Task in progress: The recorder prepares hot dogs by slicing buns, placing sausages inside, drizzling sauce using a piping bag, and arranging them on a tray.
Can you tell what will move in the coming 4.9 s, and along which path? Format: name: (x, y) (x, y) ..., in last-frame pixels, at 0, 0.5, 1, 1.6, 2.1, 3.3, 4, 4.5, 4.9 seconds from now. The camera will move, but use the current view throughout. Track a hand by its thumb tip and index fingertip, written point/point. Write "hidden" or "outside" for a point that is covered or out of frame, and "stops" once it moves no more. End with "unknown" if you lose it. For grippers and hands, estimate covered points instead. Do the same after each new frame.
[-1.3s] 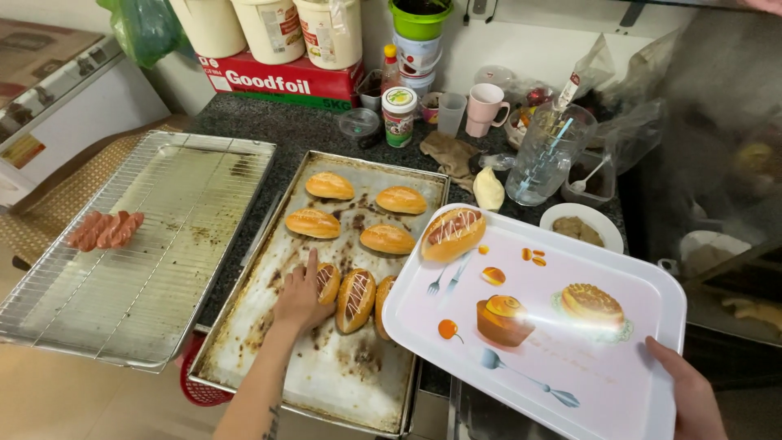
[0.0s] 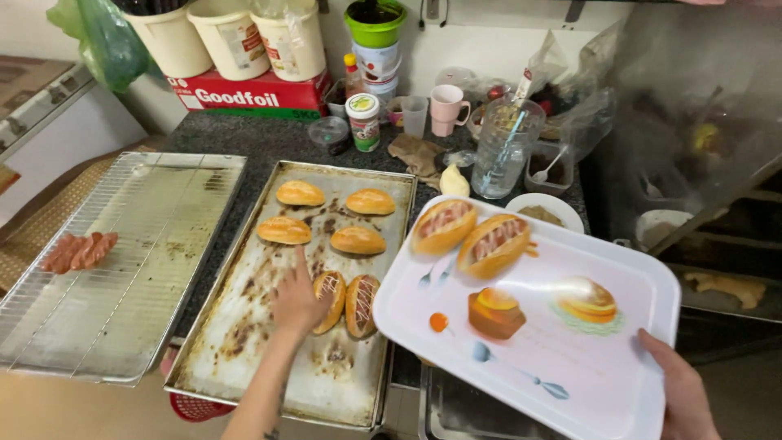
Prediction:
white printed serving tray: (528, 318) (531, 319) (489, 320) (511, 330) (584, 311) (508, 322) (663, 361) (671, 380) (648, 378)
hot dog with sauce drizzle: (444, 227) (451, 231) (410, 227) (437, 229) (510, 204) (468, 225) (596, 236) (605, 256) (570, 253)
hot dog with sauce drizzle: (494, 246) (499, 251) (488, 252) (475, 255) (557, 232) (506, 251) (647, 275) (653, 294) (617, 290)
hot dog with sauce drizzle: (328, 301) (326, 295) (482, 256) (537, 277) (619, 267) (552, 283) (716, 325) (720, 345) (685, 335)
hot dog with sauce drizzle: (362, 306) (362, 306) (362, 306) (362, 306) (366, 298) (699, 329) outside outside (772, 393)
hot dog with sauce drizzle: hidden (433, 352) (433, 352) (433, 352) (433, 352) hidden (450, 345) (451, 341) (539, 306)
left hand: (334, 295)/(297, 243) (335, 314)/(311, 250) (476, 292)/(470, 196) (474, 243)/(444, 194) (382, 309)/(337, 271) (674, 355)/(698, 259) (445, 367)/(468, 301) (440, 362)/(475, 301) (539, 343)/(553, 251)
right hand: (642, 339)/(644, 340) (646, 346)/(646, 350) (602, 339)/(590, 335) (624, 352)/(614, 344) (695, 360)/(691, 351) (638, 382)/(610, 363) outside outside outside

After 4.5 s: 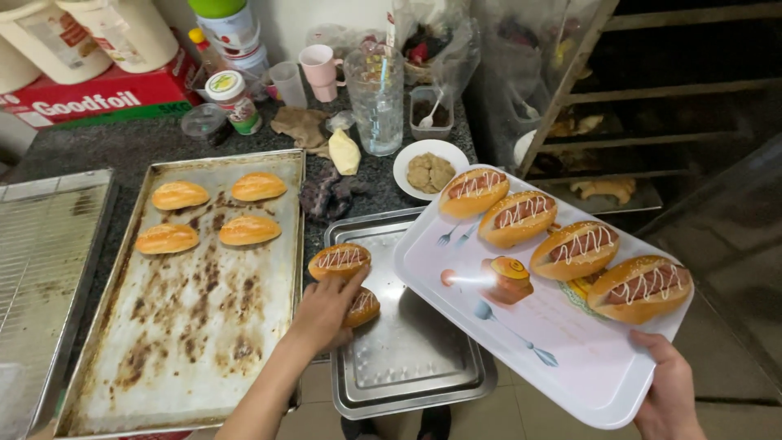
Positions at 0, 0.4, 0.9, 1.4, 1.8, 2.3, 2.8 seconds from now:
white printed serving tray: (541, 291) (521, 294) (506, 288) (522, 289) (516, 286) (389, 283) (227, 391)
hot dog with sauce drizzle: (474, 192) (441, 196) (426, 191) (453, 196) (447, 194) (287, 216) (58, 383)
hot dog with sauce drizzle: (518, 218) (486, 221) (473, 214) (498, 219) (490, 216) (339, 221) (135, 354)
hot dog with sauce drizzle: (575, 249) (546, 248) (533, 240) (553, 248) (545, 244) (398, 230) (212, 327)
hot dog with sauce drizzle: (639, 288) (610, 281) (598, 270) (618, 283) (608, 276) (457, 237) (277, 312)
hot dog with sauce drizzle: (356, 307) (403, 255) (396, 248) (418, 251) (413, 249) (269, 283) outside
hot dog with sauce drizzle: (340, 262) (340, 262) (340, 262) (343, 265) (327, 245) (322, 295) outside
left hand: (344, 330)/(364, 263) (401, 291)/(394, 199) (407, 272)/(381, 192) (334, 279)/(352, 227) (326, 267)/(321, 202) (333, 326)/(286, 243) outside
right hand: (634, 341)/(644, 332) (609, 333)/(617, 324) (603, 324)/(604, 314) (623, 334)/(613, 331) (614, 325)/(601, 321) (477, 284)/(466, 272) (313, 351)/(316, 336)

